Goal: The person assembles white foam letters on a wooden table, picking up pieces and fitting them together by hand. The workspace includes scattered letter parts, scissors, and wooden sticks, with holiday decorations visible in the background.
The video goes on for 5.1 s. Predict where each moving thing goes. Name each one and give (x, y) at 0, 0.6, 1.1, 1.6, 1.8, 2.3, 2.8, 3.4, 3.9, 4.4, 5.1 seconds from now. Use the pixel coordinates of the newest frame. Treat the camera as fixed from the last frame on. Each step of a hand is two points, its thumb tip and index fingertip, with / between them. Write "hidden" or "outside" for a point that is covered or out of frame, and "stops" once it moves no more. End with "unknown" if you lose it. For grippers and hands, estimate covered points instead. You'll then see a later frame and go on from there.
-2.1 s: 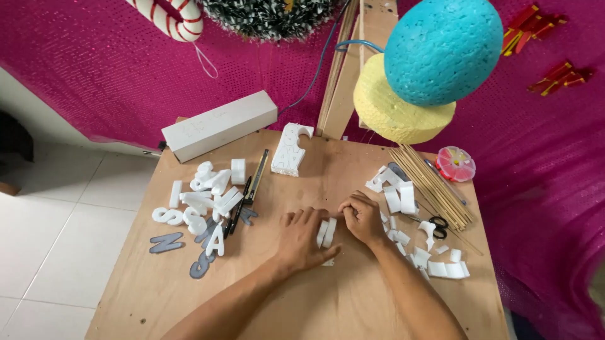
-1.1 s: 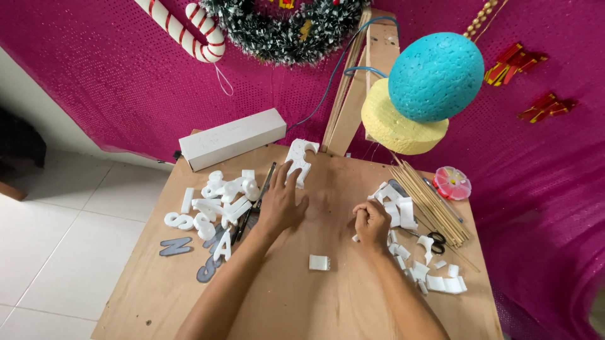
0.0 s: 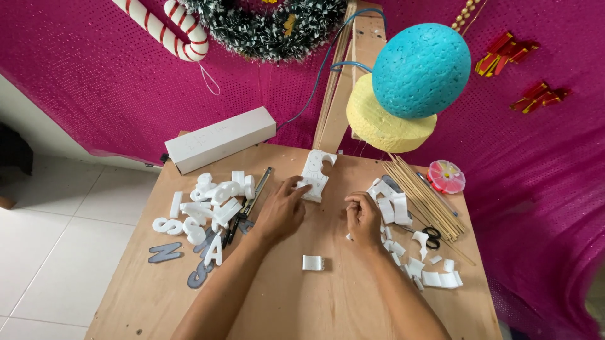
white foam block with traced letters and cutouts: (316, 175) (321, 177) (323, 179) (323, 181) stops
left hand: (302, 203)/(309, 190) (311, 192)/(313, 182) (312, 194)/(314, 185) (309, 195)/(313, 186) (308, 194)/(312, 187) (309, 195)/(311, 186) (309, 195)/(312, 187) (311, 195)/(312, 187) (310, 196)/(312, 188) stops
right hand: (354, 204)/(347, 201) (344, 207)/(332, 186) (335, 198)/(334, 185) (333, 200)/(332, 187) stops

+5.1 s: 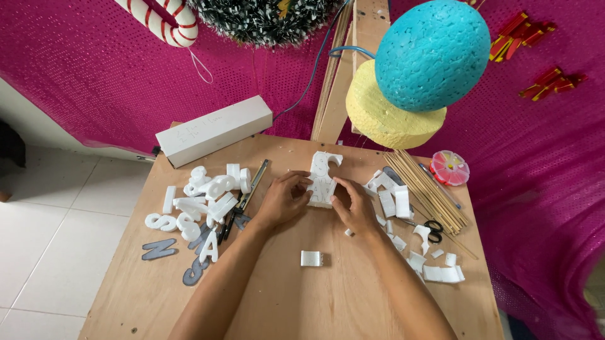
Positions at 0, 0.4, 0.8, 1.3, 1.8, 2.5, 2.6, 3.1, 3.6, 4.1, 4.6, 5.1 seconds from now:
right hand: (331, 198)/(333, 178) (332, 199)/(334, 180) (332, 197)/(334, 181) (332, 196)/(334, 181) (332, 197)/(335, 182) (332, 200)/(335, 184) (332, 200)/(335, 184) (333, 202)/(336, 186) stops

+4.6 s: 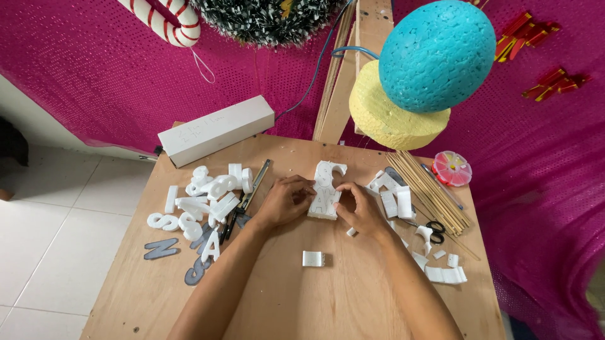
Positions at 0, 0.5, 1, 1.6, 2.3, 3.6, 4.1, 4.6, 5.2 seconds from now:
right hand: (336, 206)/(338, 189) (336, 208)/(338, 191) (336, 210)/(338, 193) (337, 211)/(338, 194) (337, 212)/(338, 194) (339, 216)/(338, 197) stops

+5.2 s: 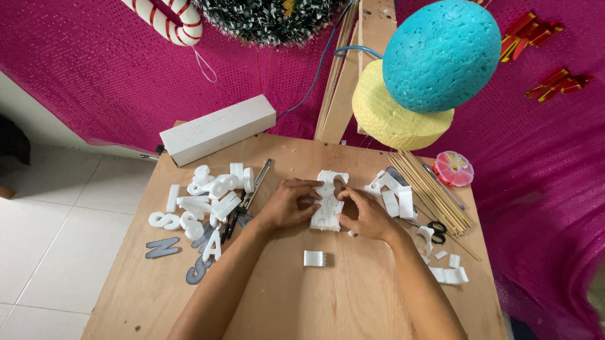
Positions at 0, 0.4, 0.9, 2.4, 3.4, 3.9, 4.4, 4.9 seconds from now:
right hand: (339, 219)/(339, 199) (336, 233)/(338, 198) (335, 234)/(337, 199) (333, 231)/(336, 199) (334, 229)/(335, 197) stops

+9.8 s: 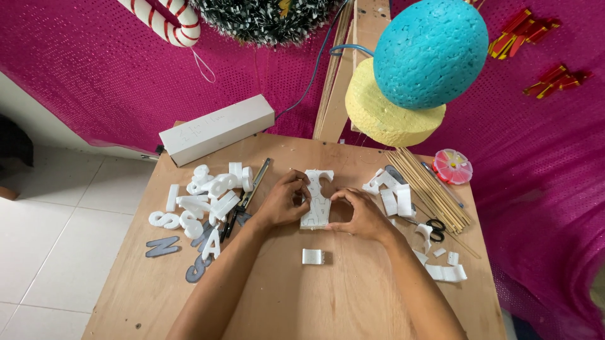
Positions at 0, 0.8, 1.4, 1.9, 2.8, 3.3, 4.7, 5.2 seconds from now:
white foam block with traced letters and cutouts: (316, 199) (313, 202) (311, 212) (308, 213) (306, 212) (305, 210) (288, 185) (287, 188)
left hand: (309, 204)/(309, 200) (310, 211)/(307, 203) (308, 250)/(306, 221) (306, 249)/(304, 221) (303, 248)/(301, 217) (304, 246)/(302, 214) (294, 227)/(299, 220) (304, 232)/(304, 236)
right hand: (328, 230)/(332, 200) (324, 236)/(332, 204) (320, 244)/(324, 219) (326, 241)/(317, 229) (325, 239)/(320, 228) (325, 237)/(320, 227) (359, 230)/(349, 223) (331, 243)/(330, 224)

